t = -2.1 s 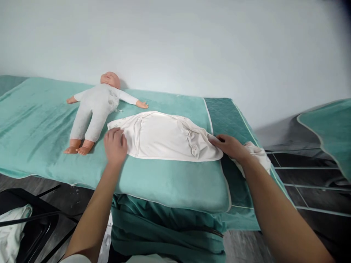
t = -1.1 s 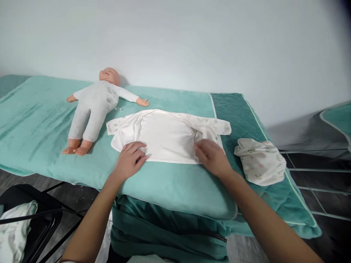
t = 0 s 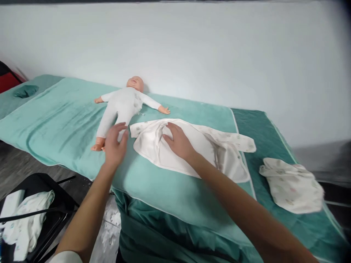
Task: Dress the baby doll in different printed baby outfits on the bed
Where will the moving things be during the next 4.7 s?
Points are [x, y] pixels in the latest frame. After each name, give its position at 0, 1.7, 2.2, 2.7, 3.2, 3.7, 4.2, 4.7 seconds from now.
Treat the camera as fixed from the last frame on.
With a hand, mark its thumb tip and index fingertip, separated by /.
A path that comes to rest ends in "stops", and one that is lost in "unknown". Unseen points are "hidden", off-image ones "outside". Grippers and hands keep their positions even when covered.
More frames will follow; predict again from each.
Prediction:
baby doll with white cloth body: [125, 104] [192, 133] [193, 132] [200, 130] [200, 132] [200, 131] [202, 131] [196, 134]
white printed baby shirt: [189, 148] [158, 144] [163, 156] [166, 149] [165, 149] [165, 150] [164, 147] [165, 144]
right hand: [163, 135]/[162, 126] [196, 107]/[203, 101] [155, 124]/[157, 119] [157, 126]/[160, 122] [159, 127]/[165, 121] [159, 125]/[164, 122] [169, 122]/[170, 119] [217, 127]/[217, 127]

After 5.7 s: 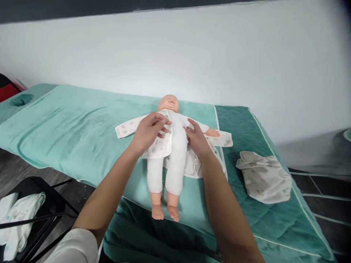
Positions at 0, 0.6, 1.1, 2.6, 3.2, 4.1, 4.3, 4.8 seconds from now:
baby doll with white cloth body: [175, 135] [177, 135] [170, 144] [165, 147] [161, 139] stops
white printed baby shirt: [160, 144] [162, 135] [154, 121] hidden [166, 137] stops
left hand: [166, 122]/[166, 125] [149, 146]/[149, 149] [191, 126]/[197, 115] [179, 125]/[185, 119] [153, 119]/[156, 117] [112, 132]/[116, 123] [114, 136]/[118, 125] [141, 161]/[141, 157]
right hand: [183, 127]/[187, 119] [183, 127]/[187, 120] [180, 132]/[186, 134] unknown

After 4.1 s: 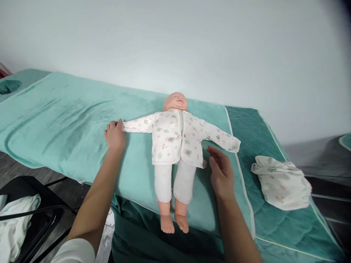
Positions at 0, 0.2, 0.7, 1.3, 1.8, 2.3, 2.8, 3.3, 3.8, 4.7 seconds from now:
baby doll with white cloth body: [175, 141] [175, 141] [175, 141] [175, 141] [181, 140] [186, 126] stops
white printed baby shirt: [175, 137] [176, 137] [177, 135] [178, 136] [180, 136] [183, 124] stops
left hand: [119, 130]/[122, 120] [121, 134]/[125, 122] [152, 163]/[153, 159] [149, 163]/[150, 164] [159, 135]/[162, 136] [169, 118]/[172, 118] [140, 112]/[145, 112] [129, 109]/[134, 109] [144, 129]/[141, 121] [156, 145]/[158, 135]
right hand: [209, 158]/[209, 148] [203, 165]/[205, 155] [199, 161]/[198, 158] [204, 168]/[202, 161] [208, 141]/[206, 141] [202, 127]/[203, 125] [217, 131]/[221, 129] [224, 131]/[227, 130] [213, 143]/[219, 138] [205, 154]/[208, 140]

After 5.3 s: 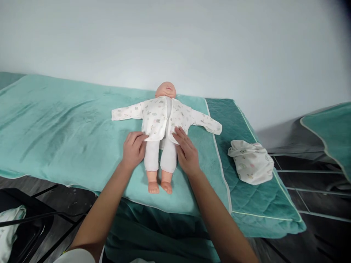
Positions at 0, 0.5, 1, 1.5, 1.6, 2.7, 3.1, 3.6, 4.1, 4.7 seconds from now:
white printed baby shirt: [165, 120] [165, 119] [185, 124] [185, 124] [187, 115] stops
white printed baby pants: [252, 162] [252, 162] [252, 162] [252, 162] [246, 154] [236, 189] [192, 204] hidden hidden hidden
left hand: [144, 141]/[148, 137] [148, 140]/[148, 136] [130, 128]/[128, 129] [141, 134]/[136, 125] [142, 134]/[139, 127] [164, 180]/[170, 173] [167, 180]/[165, 153] unknown
right hand: [178, 146]/[173, 134] [182, 141]/[179, 138] [194, 137]/[200, 131] [210, 149]/[214, 141] [232, 151]/[241, 143] [240, 176]/[231, 167] [169, 185]/[165, 172] unknown

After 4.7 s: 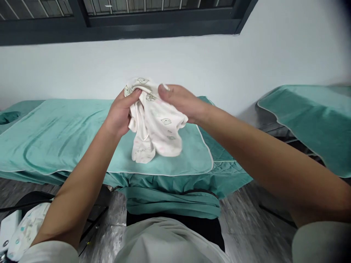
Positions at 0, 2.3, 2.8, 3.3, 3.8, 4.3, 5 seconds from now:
white printed baby pants: [155, 121] [165, 143] [164, 130] [158, 126] stops
left hand: [146, 85]/[148, 93] [168, 136]/[170, 131] [162, 117]/[163, 113] [155, 116]/[154, 116] [156, 119]/[156, 116] stops
right hand: [150, 92]/[151, 104] [175, 131]/[175, 129] [173, 117]/[172, 116] [163, 122]/[161, 115] [157, 120]/[159, 121] [157, 116]/[156, 117] [158, 118]/[158, 116]

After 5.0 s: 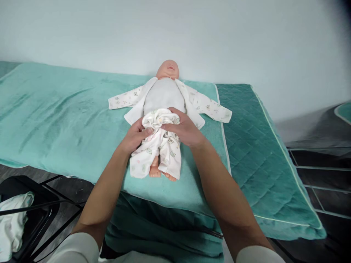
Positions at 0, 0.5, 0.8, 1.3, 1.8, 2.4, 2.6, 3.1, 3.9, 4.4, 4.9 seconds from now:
white printed baby pants: [157, 141] [155, 141] [156, 143] [160, 155] [170, 171] [161, 170] [161, 168] [156, 149] [154, 146] [158, 147] [159, 142]
left hand: [155, 129]/[155, 119] [149, 122]/[151, 118] [151, 123]/[152, 119] [158, 148]/[155, 141] [162, 188]/[162, 178] [143, 171]/[147, 165] [141, 162]/[142, 160] [141, 129]/[142, 126] [144, 116]/[143, 112] [141, 142]/[141, 147] [128, 122]/[130, 119]
right hand: [158, 126]/[159, 118] [152, 139]/[151, 120] [154, 127]/[153, 122] [158, 138]/[156, 136] [161, 144]/[156, 143] [157, 158]/[160, 154] [156, 158]/[159, 152] [159, 140]/[158, 138] [153, 145]/[153, 134] [156, 136]/[155, 132] [168, 118]/[169, 122]

